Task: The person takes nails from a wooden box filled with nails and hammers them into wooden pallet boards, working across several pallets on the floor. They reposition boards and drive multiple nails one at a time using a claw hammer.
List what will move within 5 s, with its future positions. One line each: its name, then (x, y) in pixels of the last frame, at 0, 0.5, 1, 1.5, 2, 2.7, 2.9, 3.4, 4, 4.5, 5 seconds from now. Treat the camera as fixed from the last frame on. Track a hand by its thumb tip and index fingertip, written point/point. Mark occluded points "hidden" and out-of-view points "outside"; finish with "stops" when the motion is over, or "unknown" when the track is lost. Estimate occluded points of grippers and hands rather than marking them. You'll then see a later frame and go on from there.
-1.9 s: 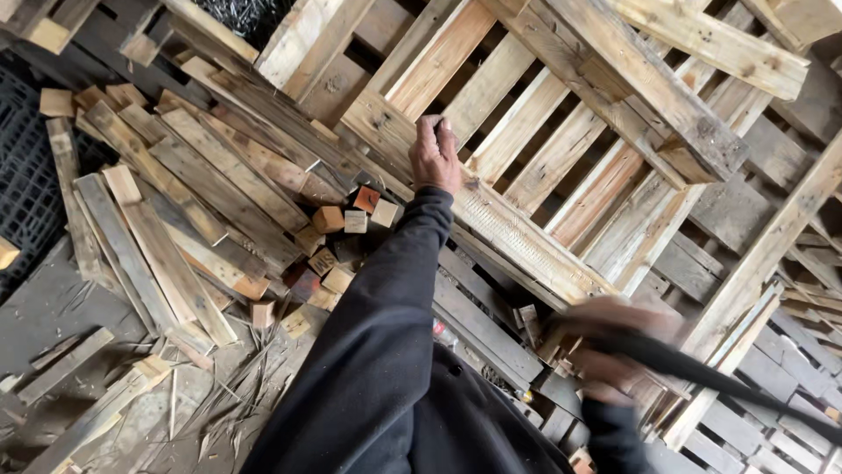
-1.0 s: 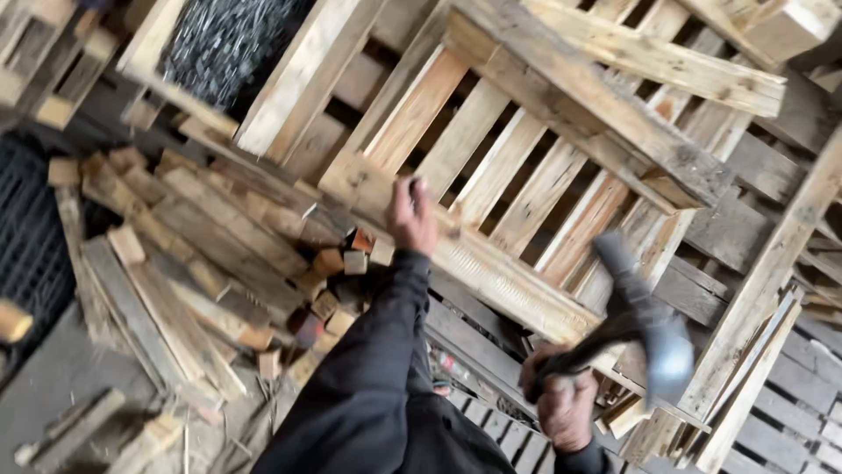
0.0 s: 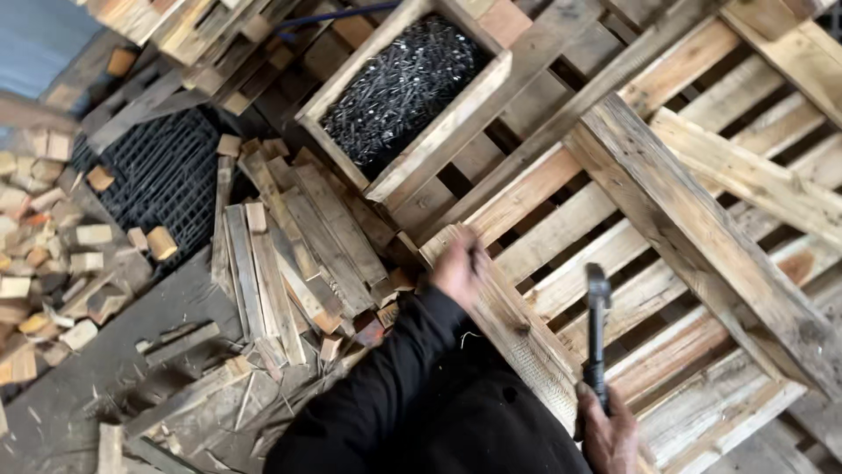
claw hammer with black grip: (596, 345) (454, 135) (393, 142) (385, 150) stops
small wooden pallet with blocks: (691, 244) (691, 244) (691, 244) (683, 257) (724, 326) outside (805, 473) (793, 347) (775, 206) (721, 222) (719, 224)
pale split wooden plank: (763, 182) (763, 182) (763, 182) (816, 216) outside outside outside outside (687, 270) (687, 269) (609, 252)
handful of steel nails: (474, 255) (523, 235) (578, 211) hidden hidden hidden hidden hidden hidden hidden hidden
left hand: (468, 233)/(471, 242) (429, 118)/(443, 128) (437, 192)/(410, 169) (508, 334)/(506, 342) (512, 338)/(503, 341) (543, 332)/(528, 328) (620, 309)/(618, 313) outside (721, 213)/(735, 154) (596, 385)/(641, 310) (456, 282)/(491, 263)
right hand: (582, 386)/(584, 387) (463, 193)/(474, 160) (573, 219)/(573, 210) (729, 250)/(734, 257) (795, 364)/(791, 373) outside outside (812, 370)/(816, 357) (770, 220)/(768, 217) (806, 425)/(829, 433) (663, 433)/(696, 439)

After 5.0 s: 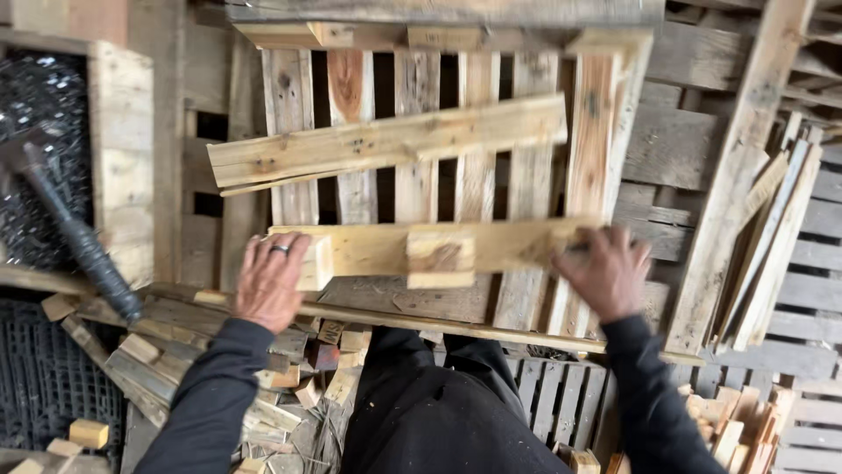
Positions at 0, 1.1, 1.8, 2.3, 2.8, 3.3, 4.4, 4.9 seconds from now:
claw hammer with black grip: (66, 224) (69, 199) (390, 248) (380, 299) (385, 322) (358, 228) (364, 201) (358, 182)
small wooden pallet with blocks: (445, 39) (380, 41) stops
pale split wooden plank: (391, 141) (314, 184) stops
left hand: (285, 277)/(299, 235) (144, 247)/(128, 254) (203, 237)/(200, 240) (199, 236)/(208, 225) (199, 234)/(222, 225) (175, 241)/(200, 225) (195, 233)/(210, 223) (188, 235)/(210, 224)
right hand: (552, 259)/(581, 241) (490, 272)/(492, 268) (429, 271)/(442, 258) (415, 291)/(411, 274) (405, 289)/(415, 267) (393, 227)/(412, 208) (401, 195)/(429, 197) (392, 195)/(418, 194)

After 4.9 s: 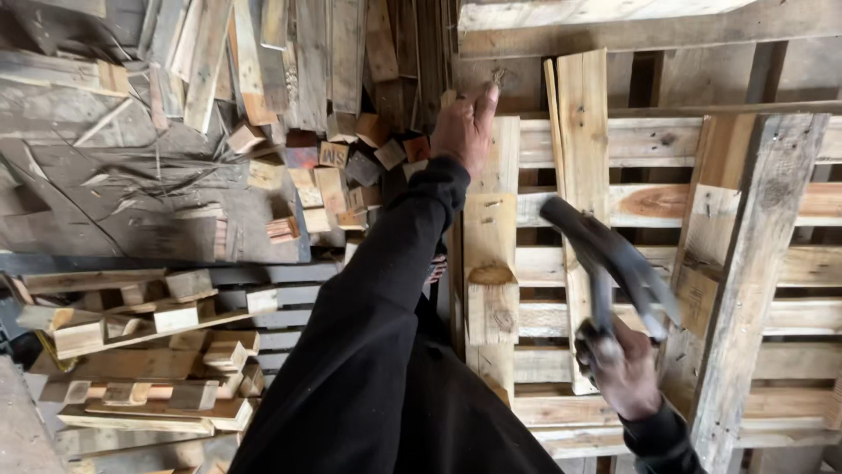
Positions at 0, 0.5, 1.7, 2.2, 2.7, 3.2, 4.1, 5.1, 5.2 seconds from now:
claw hammer with black grip: (601, 296) (567, 297) (583, 278) (569, 281) (565, 287) (562, 257) (509, 430) outside (426, 437)
left hand: (492, 90)/(492, 96) (497, 86)/(501, 88) (497, 85)/(495, 75) (460, 267)/(451, 253) (463, 258)/(461, 243) (460, 258)/(460, 246) (483, 268)/(470, 251) (505, 292)/(493, 283) (505, 290)/(490, 283)
right hand: (601, 339)/(582, 338) (600, 343)/(593, 336) (617, 306)/(623, 311) (603, 303)/(618, 314) (607, 314)/(583, 308) (582, 308)/(575, 287) outside outside (403, 441)/(383, 440)

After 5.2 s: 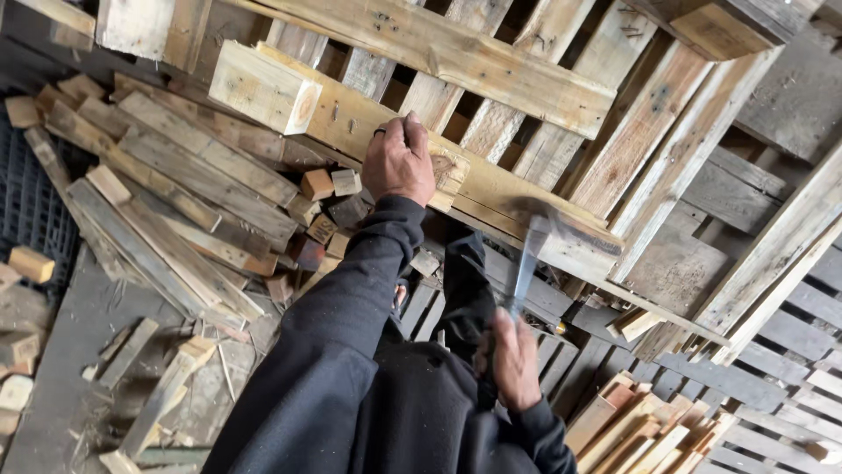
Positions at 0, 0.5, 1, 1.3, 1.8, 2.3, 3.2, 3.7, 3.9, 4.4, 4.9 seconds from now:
claw hammer with black grip: (522, 283) (517, 269) (505, 297) (472, 305) (480, 257) (514, 257) (503, 341) (498, 279) (496, 333) (506, 358) (591, 367)
left hand: (414, 117)/(409, 130) (418, 110)/(411, 119) (418, 116)/(414, 111) (418, 113)/(418, 108) (415, 114)/(410, 119) (416, 116)/(404, 96) (439, 128)/(434, 123) (442, 137)/(432, 142) (447, 141)/(436, 147) (474, 145)/(456, 156) (481, 147)/(464, 154)
right hand: (505, 306)/(495, 324) (499, 317)/(499, 324) (496, 342)/(509, 336) (468, 345)/(478, 342) (469, 295)/(450, 314) (494, 302)/(494, 308) (487, 372)/(496, 361) (493, 305)/(502, 312) (486, 343)/(490, 337) (476, 360)/(484, 338) (538, 385)/(526, 359)

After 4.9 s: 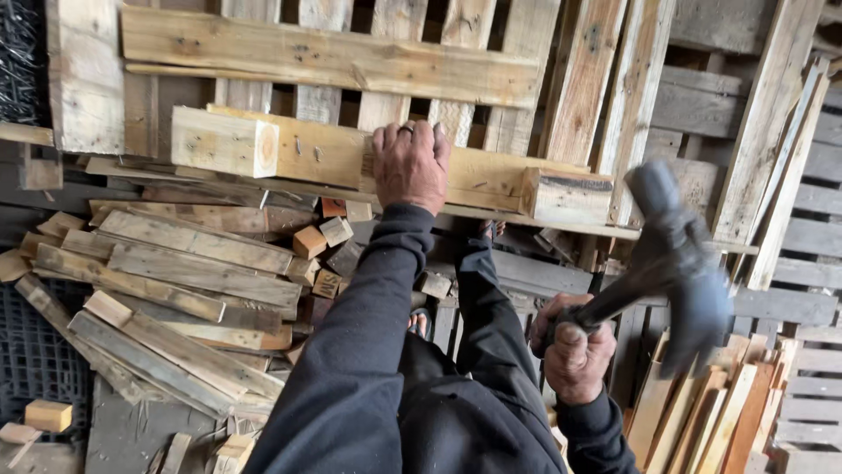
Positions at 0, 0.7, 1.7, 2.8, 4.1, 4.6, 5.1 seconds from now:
claw hammer with black grip: (618, 296) (543, 192) outside (504, 57) stops
small wooden pallet with blocks: (454, 13) (454, 13) outside outside outside stops
pale split wooden plank: (331, 59) (331, 59) (328, 43) (341, 60) (377, 171) (373, 182) (380, 193)
left hand: (441, 130)/(428, 143) (425, 134)/(415, 120) (413, 109)/(370, 98) (297, 137)/(255, 117) (390, 231)/(357, 136) (407, 219)/(397, 145) (411, 233)/(408, 159)
right hand: (572, 331)/(553, 315) (532, 255)/(542, 252) outside outside (543, 250)/(552, 210) (586, 238)/(599, 194) (586, 242)/(585, 232)

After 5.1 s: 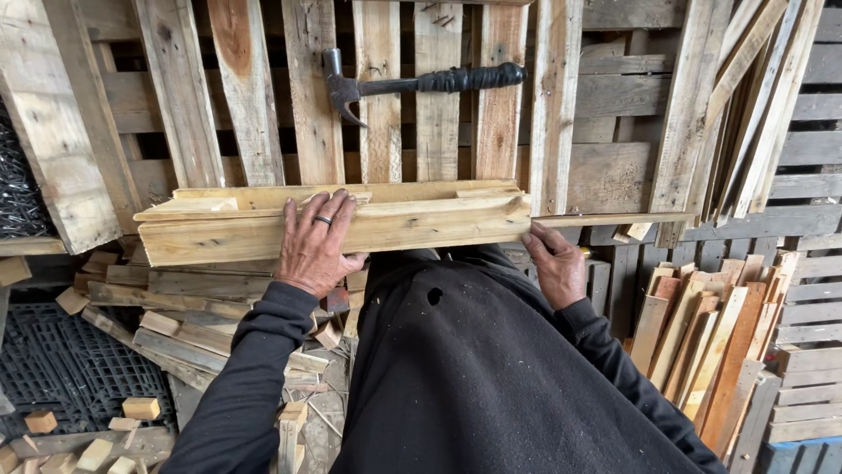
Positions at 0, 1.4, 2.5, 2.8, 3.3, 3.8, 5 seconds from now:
pale split wooden plank: (335, 226) hidden (217, 179) stops
handful of steel nails: hidden hidden (21, 183) (16, 178) (28, 180) (9, 64) hidden

